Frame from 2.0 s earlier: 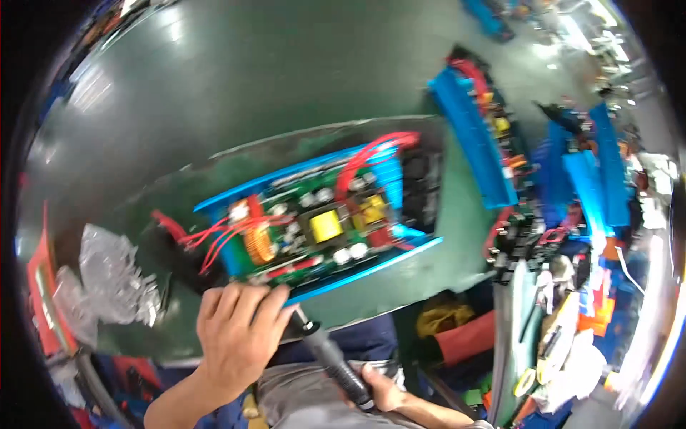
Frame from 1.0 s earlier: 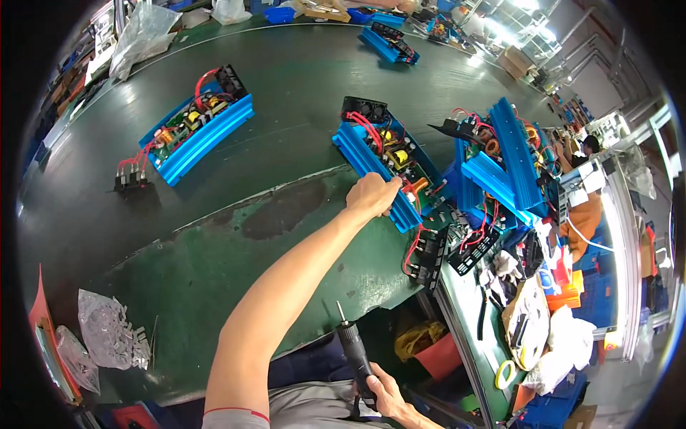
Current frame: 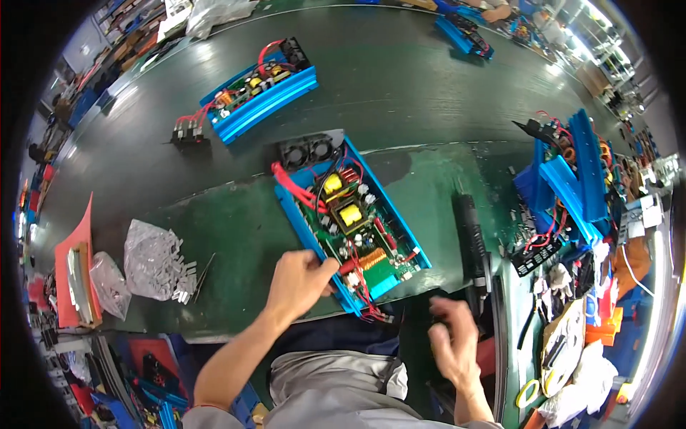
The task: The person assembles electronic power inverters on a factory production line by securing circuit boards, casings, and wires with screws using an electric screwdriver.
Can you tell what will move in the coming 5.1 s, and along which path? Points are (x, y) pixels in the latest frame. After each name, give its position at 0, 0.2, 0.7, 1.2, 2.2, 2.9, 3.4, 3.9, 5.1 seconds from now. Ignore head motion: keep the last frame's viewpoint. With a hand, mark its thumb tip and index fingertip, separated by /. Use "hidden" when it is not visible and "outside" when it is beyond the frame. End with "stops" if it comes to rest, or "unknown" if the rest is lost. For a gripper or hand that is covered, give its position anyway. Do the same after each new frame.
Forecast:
blue inverter with open circuit board: (352, 223) (334, 241) (345, 238) (344, 239) (344, 239) (341, 227) (330, 219) (306, 233) (306, 233)
metal tweezers: (203, 277) (203, 277) (203, 277) (203, 277) (203, 277) hidden hidden (214, 269) (175, 305)
black end panel with twin fans: (311, 150) (262, 190) (262, 213) (269, 226) (274, 285) (293, 202) (272, 196) (233, 220) (233, 220)
black end panel with sockets: (384, 320) (386, 325) (430, 310) (449, 230) (424, 210) stops
left hand: (328, 261)/(324, 275) (335, 283)/(339, 293) (361, 279)/(366, 290) (241, 248)/(243, 248) (272, 297)/(266, 256) (292, 221)/(289, 187) (282, 218)/(261, 173) (219, 281)/(211, 275) (180, 303)/(182, 292)
right hand: (430, 328)/(437, 302) (384, 349)/(400, 302) (423, 335)/(433, 298) (447, 216)/(445, 218) (359, 247)/(337, 217) (352, 225)/(346, 210) (343, 258)/(340, 244) (340, 270)/(336, 265) (217, 309)/(203, 300)

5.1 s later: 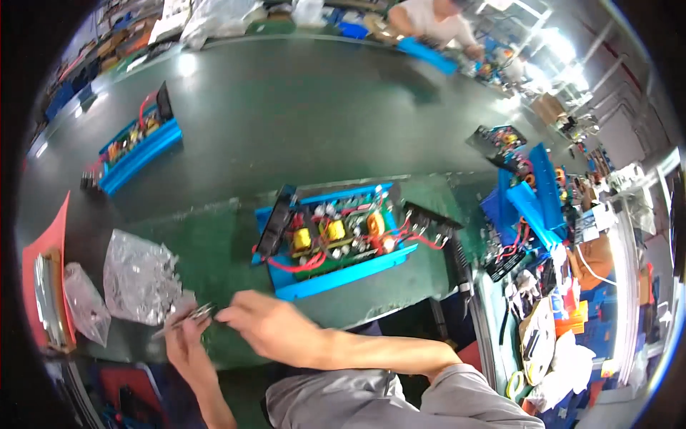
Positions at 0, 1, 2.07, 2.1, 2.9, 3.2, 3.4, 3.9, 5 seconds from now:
black electric screwdriver: (460, 263) (456, 261) (353, 331) (353, 331) (376, 354) (379, 352) (376, 360) (356, 355) (354, 358)
metal tweezers: (182, 321) (311, 276) (339, 258) (340, 258) (339, 281) (340, 283) (327, 296) (296, 326) hidden
small metal clamp plate: (211, 312) (326, 274) (326, 252) (327, 252) hidden hidden hidden hidden hidden
left hand: (185, 319)/(185, 308) (307, 279)/(303, 272) (317, 251)/(313, 238) (318, 251)/(314, 238) (337, 286)/(340, 276) (339, 288)/(343, 278) (360, 293)/(361, 281) (272, 318)/(265, 322) (372, 197)/(364, 201)
right hand: (240, 325)/(226, 313) (451, 269)/(464, 255) (380, 349)/(367, 342) (381, 347)/(367, 341) (403, 348)/(371, 366) (396, 368)/(371, 369) (385, 379)/(368, 372) (367, 381)/(362, 370) (370, 382)/(365, 369)

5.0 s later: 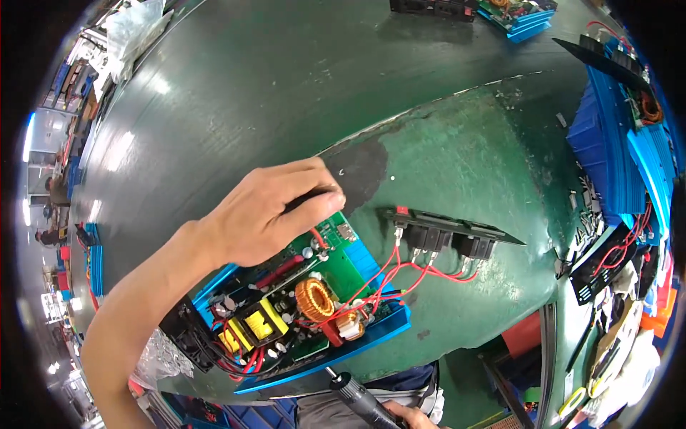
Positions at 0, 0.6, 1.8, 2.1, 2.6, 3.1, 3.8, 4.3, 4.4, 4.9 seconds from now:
blue inverter with open circuit board: (517, 15) (517, 15) (517, 15) (517, 15) (517, 15) (444, 7) (488, 56) (505, 111) (518, 115) (521, 145)
black electric screwdriver: (362, 401) (374, 397) (402, 394) (524, 328) (486, 255) stops
metal tweezers: hidden hidden (283, 415) (274, 394) (283, 385) (293, 390) (285, 381) hidden hidden hidden
left hand: (325, 201)/(324, 204) (271, 286)/(261, 262) (277, 383)/(263, 374) (273, 377)/(250, 383) (285, 370)/(263, 378) (290, 371)/(271, 379) (287, 366)/(265, 375) (284, 366)/(261, 377) (274, 370)/(256, 379) (179, 346)/(174, 344)
right hand: outside/(373, 415) outside/(379, 418) (430, 414)/(404, 392) (490, 361)/(512, 326) (499, 164)/(502, 144) (461, 17)/(456, 29) (525, 80)/(529, 85) (571, 123)/(569, 116) (568, 108)/(561, 93) (381, 363)/(356, 365)

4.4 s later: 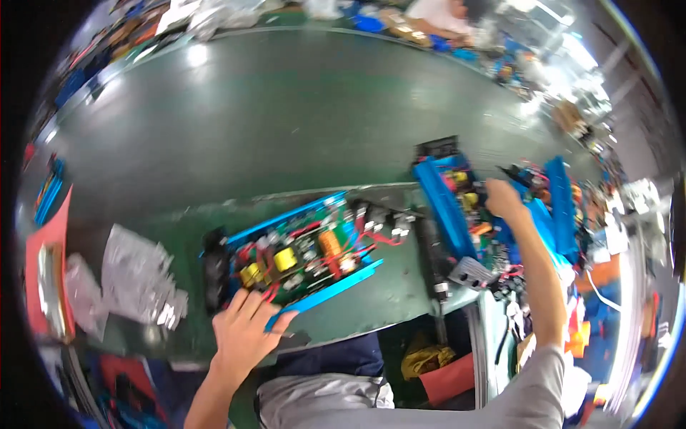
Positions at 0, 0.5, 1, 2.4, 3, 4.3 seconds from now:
blue inverter with open circuit board: (459, 204) (442, 212) stops
black electric screwdriver: (433, 257) (433, 257) (433, 257) (433, 257) (434, 277) (303, 352)
small metal clamp plate: hidden hidden hidden (296, 344) (271, 292) hidden
left hand: (285, 314)/(271, 317) (154, 291)/(144, 289) (145, 304)/(144, 294) (279, 354)/(279, 345) (257, 291)/(256, 286) (264, 280)/(264, 277)
right hand: (490, 202)/(489, 194) (376, 308)/(366, 299) (302, 347)/(294, 333) (303, 346)/(296, 336) (425, 283)/(447, 262) (338, 369)/(320, 372)

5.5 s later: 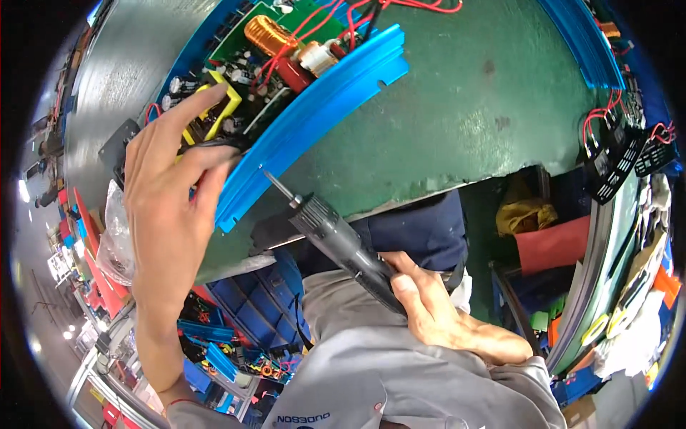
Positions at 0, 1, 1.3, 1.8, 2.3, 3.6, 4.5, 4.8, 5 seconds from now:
black electric screwdriver: (345, 247) (357, 254) (364, 260) (373, 255) (407, 243) (324, 267) (333, 276) (322, 280) (325, 282)
left hand: (212, 162)/(215, 154) (230, 175)/(225, 164) (232, 189)/(239, 172) (257, 196)/(253, 157) (230, 199)/(222, 173) (194, 187)/(191, 178) (217, 198)/(211, 187) (218, 193)/(207, 191) (217, 199)/(209, 196)
right hand: (388, 280)/(377, 259) (407, 248)/(364, 282) (416, 250)/(368, 291) (415, 261)/(378, 272) (451, 247)/(404, 251) (365, 277)/(351, 256) (384, 280)/(340, 301) (373, 285)/(330, 303) (376, 283)/(334, 303)

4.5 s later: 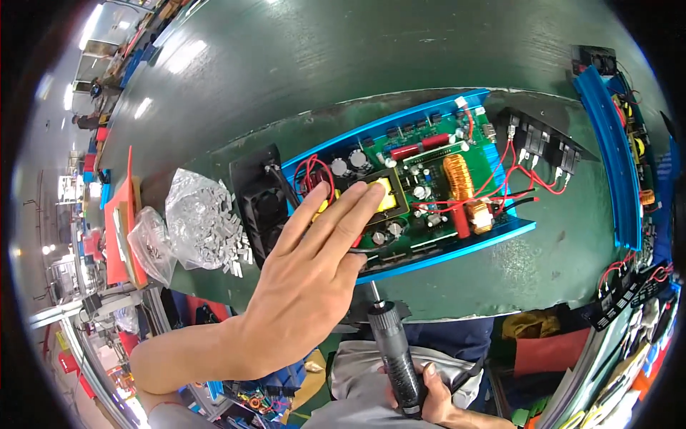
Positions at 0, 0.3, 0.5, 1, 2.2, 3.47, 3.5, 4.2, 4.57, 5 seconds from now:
black electric screwdriver: (394, 354) (391, 357) (392, 358) (396, 355) (569, 285) (595, 210) (599, 211) (500, 329) (425, 349) (428, 341)
black end panel with twin fans: (260, 202) (260, 202) (260, 202) (260, 202) (279, 221) (295, 236) stops
left hand: (344, 276)/(343, 266) (346, 272)/(339, 268) (345, 277)/(339, 272) (347, 306)/(348, 277) (283, 251)/(252, 245) (232, 246)/(226, 236) (232, 245)/(227, 235) (190, 230)/(194, 221) (321, 252)/(323, 236) (310, 236)/(317, 226)
right hand: (431, 363)/(378, 371) (427, 367)/(372, 371) (431, 365)/(374, 372) (426, 368)/(383, 373) (461, 301)/(477, 271) (566, 234)/(583, 215) (586, 238)/(604, 224) (462, 372)/(478, 346) (417, 373)/(432, 340) (427, 362)/(422, 338)

